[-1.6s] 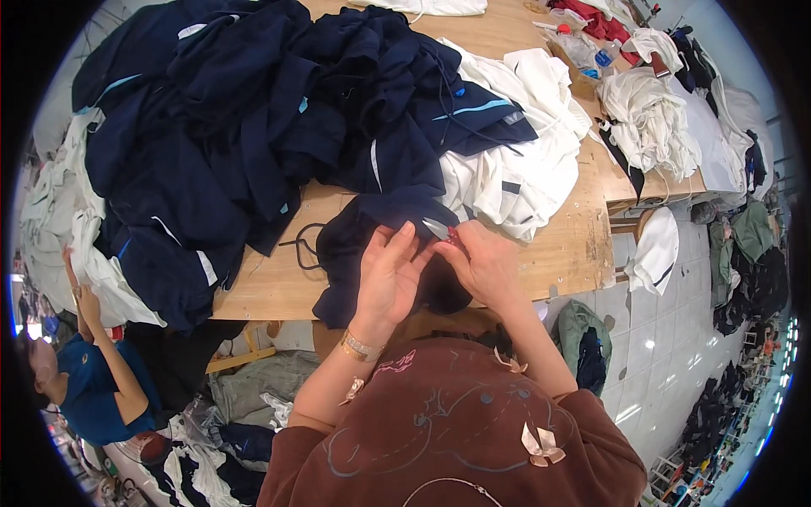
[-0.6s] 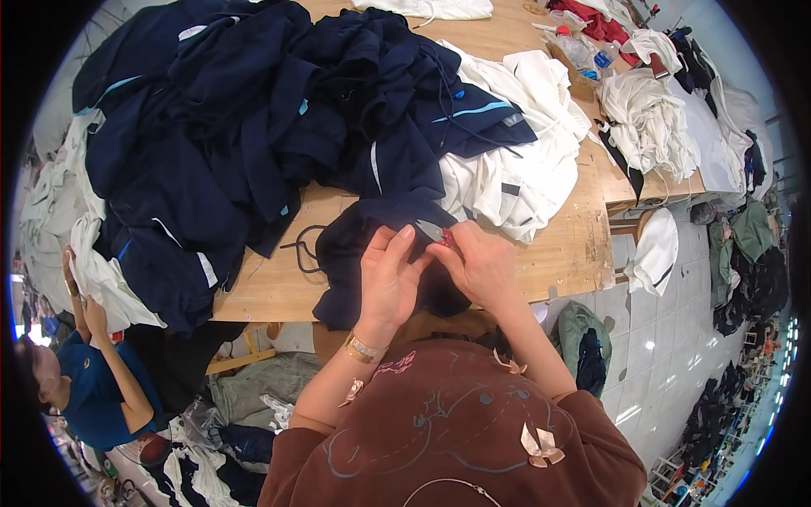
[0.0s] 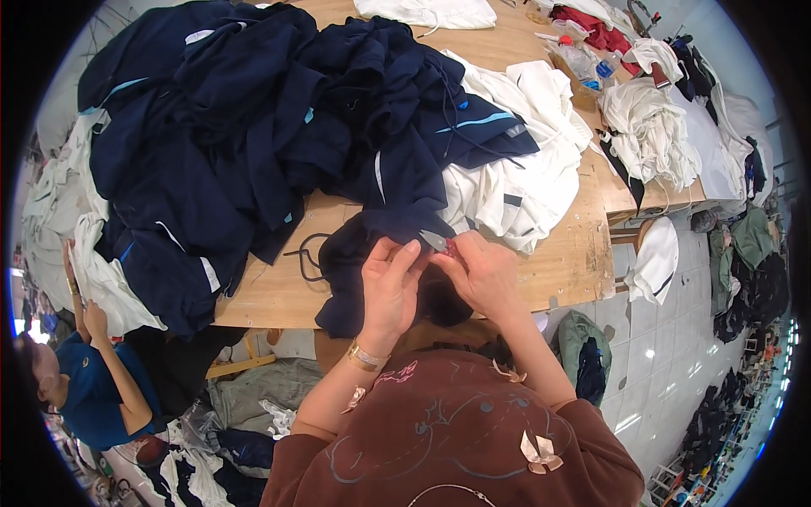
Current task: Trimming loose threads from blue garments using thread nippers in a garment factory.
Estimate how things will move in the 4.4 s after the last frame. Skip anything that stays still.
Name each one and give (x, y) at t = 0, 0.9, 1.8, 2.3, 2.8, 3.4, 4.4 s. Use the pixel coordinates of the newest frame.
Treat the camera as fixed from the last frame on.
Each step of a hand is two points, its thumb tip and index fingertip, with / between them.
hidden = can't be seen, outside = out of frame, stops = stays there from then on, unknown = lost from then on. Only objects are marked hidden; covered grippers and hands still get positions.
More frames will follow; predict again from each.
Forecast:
red-handled thread nippers: (444, 245) (469, 227) (596, 221) (565, 223) (632, 249) (612, 223) (667, 295)
navy garment with white trim and grey logo: (383, 247) (390, 245) (395, 245) (426, 257) (448, 250) (451, 254) (465, 287)
left hand: (412, 245)/(409, 236) (403, 243)/(410, 237) (292, 252)/(283, 236) (348, 286)/(336, 292) (426, 265)/(407, 255) (366, 285)/(361, 250) (508, 263)/(511, 216)
right hand: (435, 258)/(459, 253) (454, 235)/(465, 236) (571, 224)/(588, 212) (544, 228)/(555, 217) (576, 242)/(608, 250) (576, 225)/(589, 226) (638, 326)/(624, 307)

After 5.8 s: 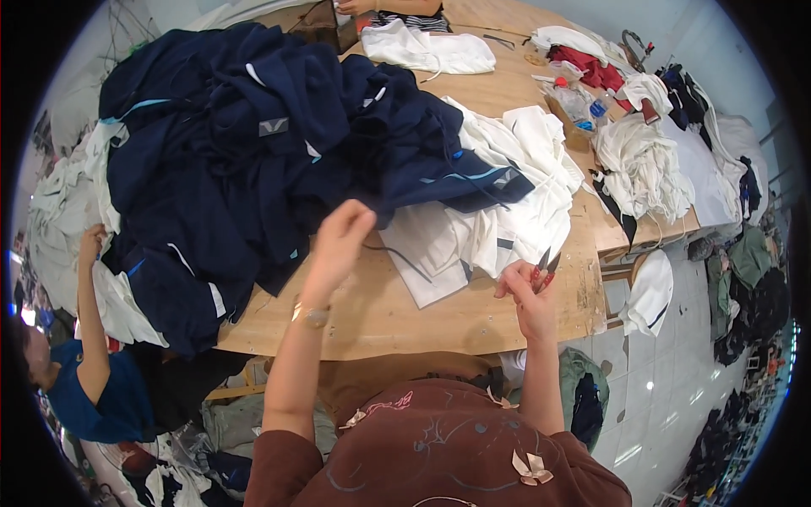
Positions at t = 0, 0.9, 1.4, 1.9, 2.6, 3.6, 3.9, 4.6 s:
red-handled thread nippers: (544, 270) (536, 272) (511, 271) (485, 290) (454, 309) (479, 290) (466, 277) (448, 281)
navy garment with light blue stripe: (446, 180) (375, 285) (375, 287) (402, 281) (404, 277) (406, 286) stops
left hand: (373, 217)/(371, 224) (307, 283)/(297, 288) (264, 296)/(263, 299) (472, 415)/(474, 400) (376, 308)/(375, 302) (391, 291)/(390, 270) (393, 292)/(382, 258) (390, 292)/(378, 256)
right hand: (507, 273)/(525, 295) (502, 274)/(510, 289) (481, 278)/(497, 281) (459, 296)/(470, 290) (439, 309)/(461, 312) (426, 303)/(462, 312) (425, 293)/(443, 301) (436, 303)/(452, 309)

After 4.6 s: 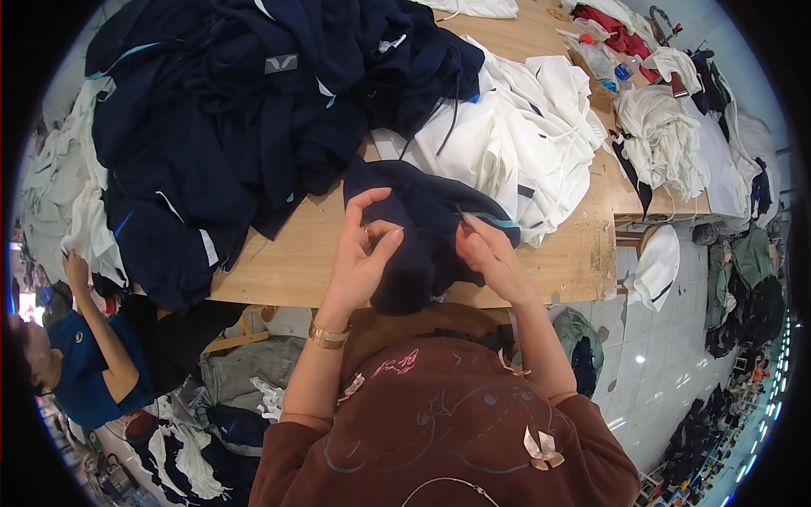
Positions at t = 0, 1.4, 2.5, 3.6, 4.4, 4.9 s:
red-handled thread nippers: (465, 224) (443, 246) (446, 244) (460, 260) (479, 247) (468, 230)
left hand: (400, 233)/(387, 193) (401, 235)/(391, 199) (406, 240)/(394, 200) (357, 248)/(338, 236) (373, 235)/(375, 228) (385, 231)/(372, 209)
right hand: (451, 248)/(468, 256) (432, 263)/(465, 253) (437, 259)/(468, 247) (457, 257)/(466, 252) (447, 260)/(469, 254) (437, 249)/(451, 235)

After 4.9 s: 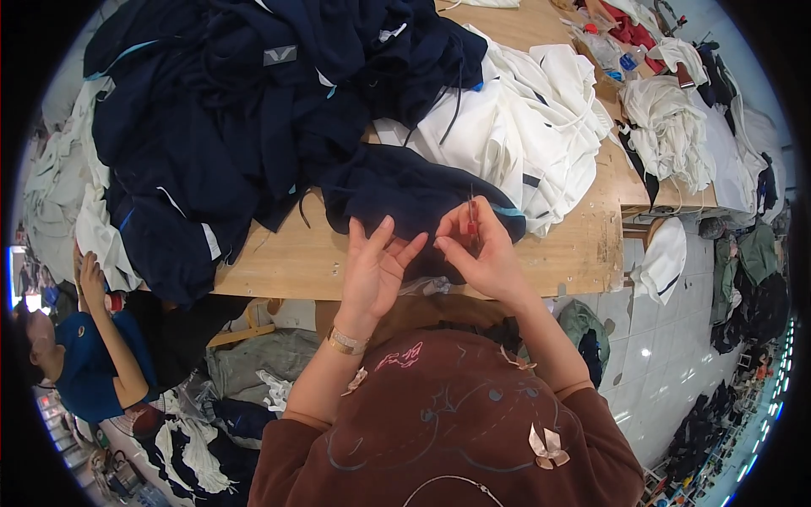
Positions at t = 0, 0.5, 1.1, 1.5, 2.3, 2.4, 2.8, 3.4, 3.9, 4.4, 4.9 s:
red-handled thread nippers: (473, 221) (441, 211) (431, 214) (447, 203) (440, 227) (438, 228) (437, 225) (432, 229) (434, 228) (439, 227) (440, 227)
right hand: (441, 240)/(455, 225) (428, 228)/(440, 212) (428, 229)/(438, 213) (431, 220)/(442, 208) (430, 241)/(454, 239) (428, 242)/(453, 240) (430, 238)/(454, 238) (425, 242)/(450, 239) (426, 243)/(452, 241) stops

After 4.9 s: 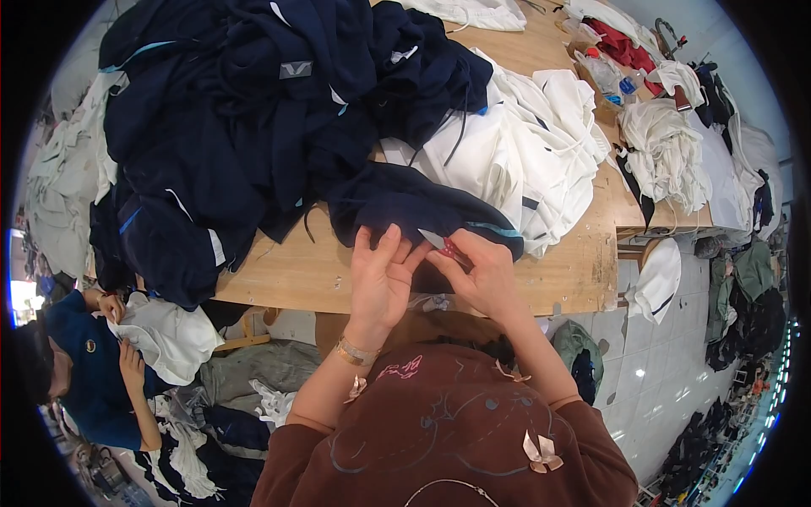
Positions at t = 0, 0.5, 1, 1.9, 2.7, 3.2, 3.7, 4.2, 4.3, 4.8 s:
red-handled thread nippers: (442, 245) (439, 245) (457, 221) (462, 213) (447, 239) (448, 237) (467, 207) (448, 233) (447, 238) (504, 206)
navy garment with light blue stripe: (417, 219) (417, 220) (419, 222) (417, 224) (418, 222) (417, 224) (409, 232) (411, 233) (414, 231) (426, 240)
left hand: (393, 229)/(381, 217) (397, 233)/(380, 214) (402, 236)/(385, 216) (403, 235)/(390, 222) (403, 234)/(391, 222) (408, 242)/(384, 221) (379, 264)/(382, 257) (369, 255)/(374, 256) (369, 269)/(371, 278) (359, 218)/(362, 210)
right hand: (433, 258)/(458, 257) (431, 257)/(456, 257) (437, 238)/(454, 228) (451, 228)/(459, 230) (436, 249)/(456, 247) (438, 247)/(457, 244) (461, 216)/(468, 232) (433, 254)/(451, 234) (433, 261)/(448, 235) (489, 210)/(484, 211)

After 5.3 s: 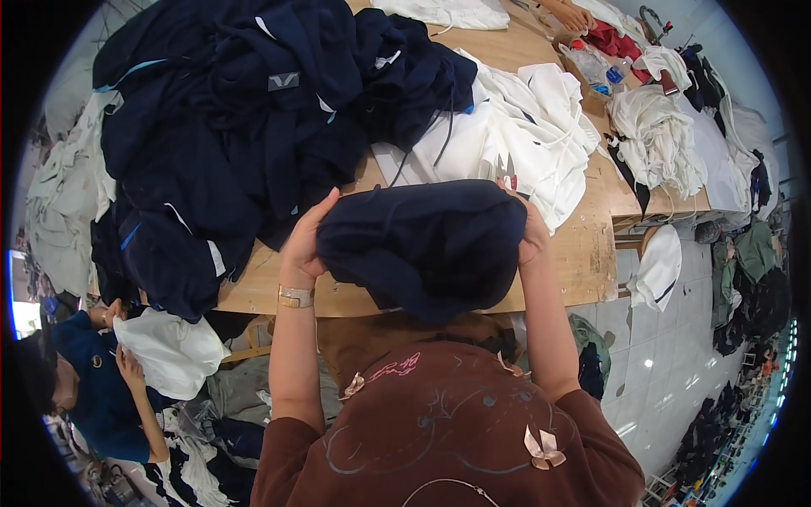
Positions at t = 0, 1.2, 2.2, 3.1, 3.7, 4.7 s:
red-handled thread nippers: (508, 179) (531, 172) (501, 228) (526, 205) (513, 218) (536, 213)
navy garment with light blue stripe: (422, 246) (436, 225) (421, 222) (432, 220) (435, 234) (436, 230)
left hand: (329, 190)/(357, 201) (430, 236)/(441, 232) (362, 196)/(398, 186) (471, 263)/(468, 258) (391, 211)/(373, 224) (394, 223)/(386, 223)
right hand: (501, 184)/(488, 184) (516, 169)/(498, 162) (475, 231)/(471, 232) (517, 210)/(500, 207) (500, 225)/(488, 229) (525, 209)/(510, 193)

